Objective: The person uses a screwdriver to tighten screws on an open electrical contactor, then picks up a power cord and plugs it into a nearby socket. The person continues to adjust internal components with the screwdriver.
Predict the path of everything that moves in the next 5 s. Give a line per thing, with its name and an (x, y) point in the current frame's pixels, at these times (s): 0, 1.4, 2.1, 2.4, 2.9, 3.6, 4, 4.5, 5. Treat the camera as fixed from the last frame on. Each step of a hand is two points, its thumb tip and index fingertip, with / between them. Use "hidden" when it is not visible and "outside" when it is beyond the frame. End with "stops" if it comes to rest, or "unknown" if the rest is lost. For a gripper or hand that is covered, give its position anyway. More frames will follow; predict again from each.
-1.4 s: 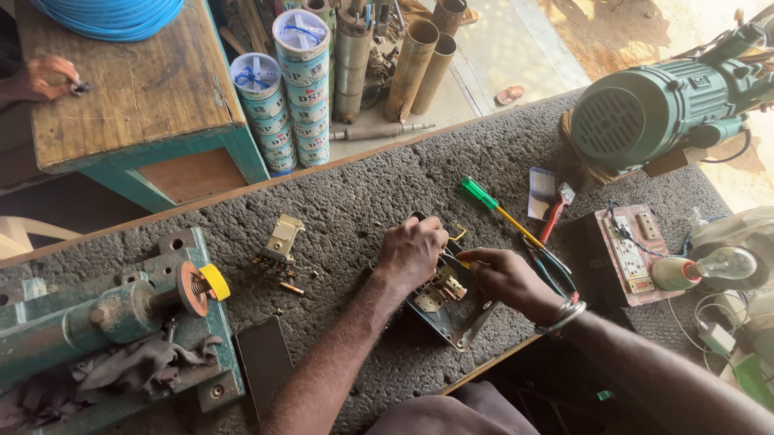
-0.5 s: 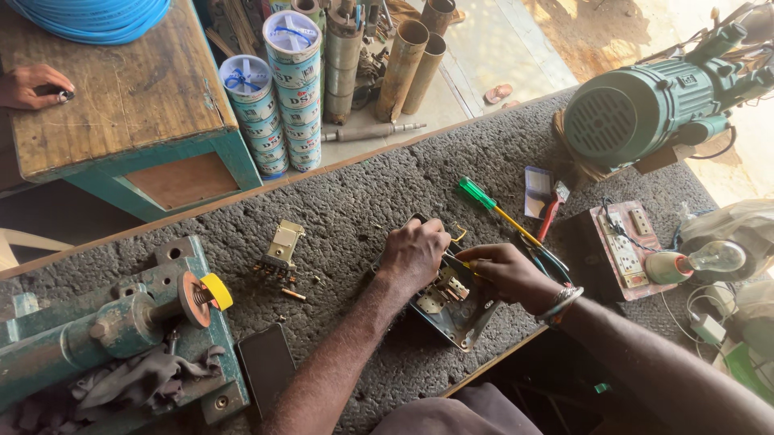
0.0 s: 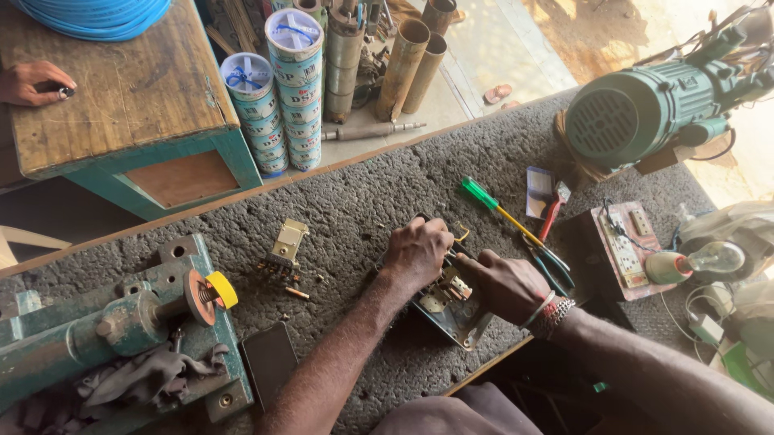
small yellow screwdriver: (460, 256) (471, 231) (443, 217) (458, 211) (449, 216) (434, 224) (448, 224) (438, 251) (458, 256)
open contactor box with yellow wires: (446, 295) (494, 290) (453, 296) (454, 294) (446, 288) (442, 288) (436, 294) (436, 302) (445, 303)
left hand: (438, 242)/(438, 247) (433, 277)/(426, 264) (407, 318)/(369, 299) (388, 294)/(368, 250) (427, 229)/(437, 218) (414, 240)/(410, 238) (395, 233)/(400, 243) (412, 244)/(409, 244) (433, 256)/(410, 260)
right hand: (473, 292)/(459, 262) (469, 244)/(462, 221) (445, 229)/(437, 217) (454, 224)/(452, 220) (448, 223)/(447, 217) (432, 228)/(432, 221) (442, 231)/(440, 222) (442, 264)/(432, 247) (457, 267)/(445, 240)

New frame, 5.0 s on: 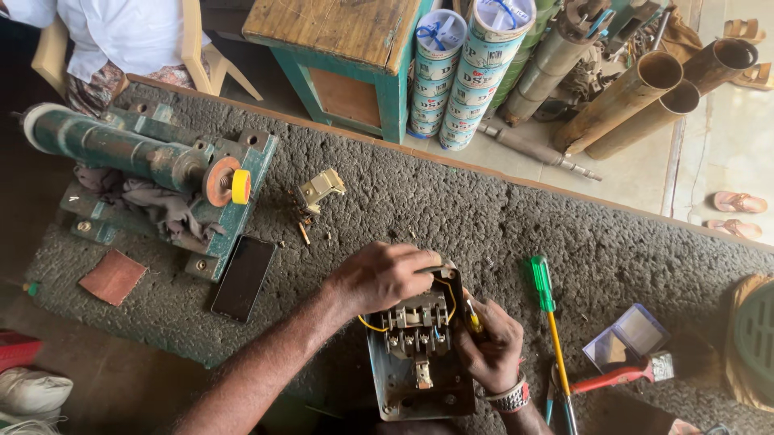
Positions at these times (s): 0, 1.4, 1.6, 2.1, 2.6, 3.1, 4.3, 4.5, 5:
small yellow screwdriver: (473, 318) (526, 320) stops
open contactor box with yellow wires: (418, 346) (429, 327) (429, 327) (429, 327) (429, 327) (429, 327) (455, 307) (466, 319) (465, 322)
red-handled paintbrush: (649, 369) (664, 363) (649, 346) (620, 322) (650, 323) stops
left hand: (438, 296)/(416, 282) (321, 327)/(310, 314) (322, 328)/(311, 316) (380, 330)/(374, 315) (421, 362)/(418, 349) (440, 387)/(439, 376) (358, 406)/(367, 398) (328, 383)/(337, 376) (347, 315)/(352, 296)
right hand: (461, 326)/(466, 292) (625, 378)/(668, 367) (622, 377)/(635, 366) (591, 392)/(616, 376) outside/(596, 423) outside (495, 364)/(518, 341) (502, 357)/(522, 336) (499, 356)/(505, 367)

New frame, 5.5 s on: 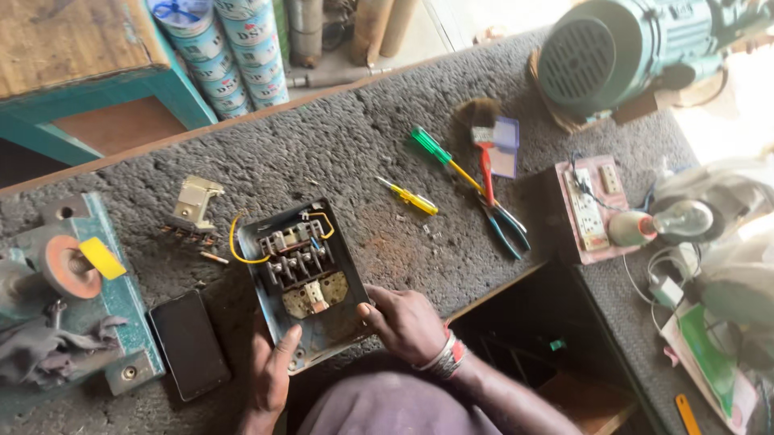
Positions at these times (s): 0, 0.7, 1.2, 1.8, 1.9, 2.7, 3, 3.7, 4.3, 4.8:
open contactor box with yellow wires: (305, 284) (355, 260) (378, 251) stops
pink socket board with light bulb: (599, 208) (599, 208) (599, 208) (599, 208) (599, 208) (599, 208) (599, 208) (564, 199) (560, 186) (560, 186)
left hand: (293, 331)/(287, 298) (356, 306)/(340, 276) (378, 274)/(377, 258) (408, 218)/(413, 223) (432, 217)/(435, 214) (398, 166)/(392, 168) (588, 243)/(583, 224) (636, 254)/(641, 249) (675, 242)/(694, 222) (663, 240)/(674, 235)
right hand: (367, 312)/(365, 300) (465, 266)/(464, 247) (451, 268)/(432, 238) (452, 259)/(447, 257) (456, 243)/(452, 242) (514, 226)/(504, 230) (543, 235)/(529, 233) (676, 249)/(682, 243) (694, 268)/(694, 259) (682, 247)/(686, 236)

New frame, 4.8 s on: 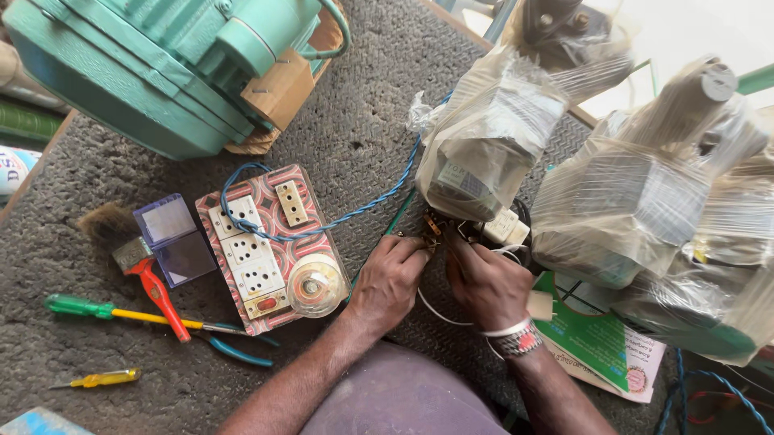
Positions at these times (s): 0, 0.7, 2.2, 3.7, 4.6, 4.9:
open contactor box with yellow wires: (42, 425) (42, 425) (42, 425) outside outside outside
left hand: (412, 266)/(426, 252) (421, 291)/(428, 270) outside outside outside outside
right hand: (451, 256)/(452, 238) (450, 283)/(449, 264) (221, 413)/(195, 371) (195, 268)/(200, 264) (81, 379)/(72, 388) outside

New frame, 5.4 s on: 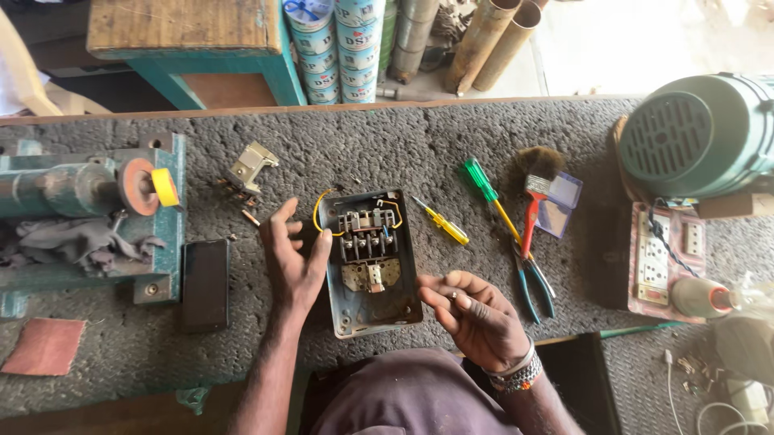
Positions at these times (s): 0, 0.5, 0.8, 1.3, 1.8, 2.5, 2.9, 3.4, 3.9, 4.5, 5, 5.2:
small yellow screwdriver: (443, 224) (443, 224) (443, 224) (443, 224) (443, 224) (443, 224) (443, 224) (440, 224) (496, 241) (430, 212) (410, 208) (409, 207)
open contactor box with yellow wires: (370, 262) (366, 263) (368, 259) (364, 260) (364, 258) (391, 269) (400, 268) stops
left hand: (327, 235)/(291, 200) (351, 199)/(356, 192) (364, 203)/(372, 200) (377, 203)/(371, 203) (423, 207)/(416, 204) (382, 221)/(383, 214) (426, 268)/(438, 255) (371, 213)/(371, 207) (405, 229)/(400, 222) (405, 232)/(401, 225) (403, 228)/(406, 225) (405, 223)/(398, 223)
right hand: (462, 296)/(449, 277) (435, 251)/(431, 259) (417, 269)/(415, 273) (413, 275)/(414, 270) (407, 275)/(410, 272) (458, 274)/(453, 261) (442, 266)/(448, 251) (452, 233)/(460, 216) (500, 247)/(512, 240) (432, 218)/(445, 204) (410, 217)/(418, 201) (409, 218)/(417, 200)

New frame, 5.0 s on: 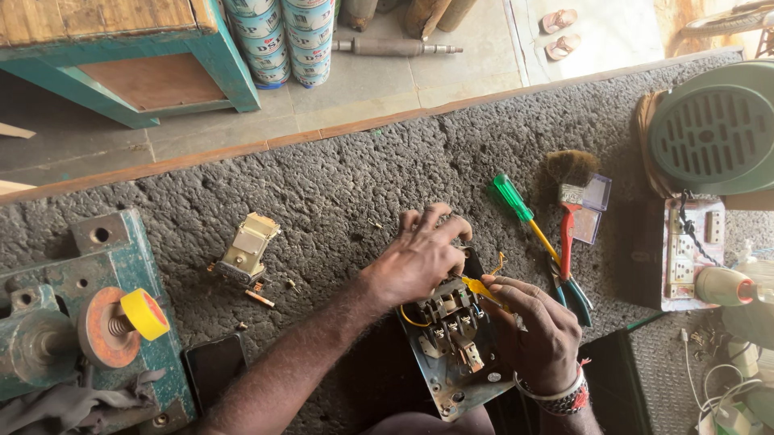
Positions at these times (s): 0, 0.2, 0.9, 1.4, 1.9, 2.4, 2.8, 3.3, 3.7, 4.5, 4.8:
right hand: (484, 301)/(497, 286) (482, 300)/(495, 284) (480, 287)/(490, 265) (483, 288)/(494, 264) (473, 295)/(500, 281) (476, 295)/(509, 286) (474, 295)/(516, 290) (477, 308)/(520, 305) (480, 304)/(517, 299) (479, 295)/(509, 294) (475, 299)/(508, 298)

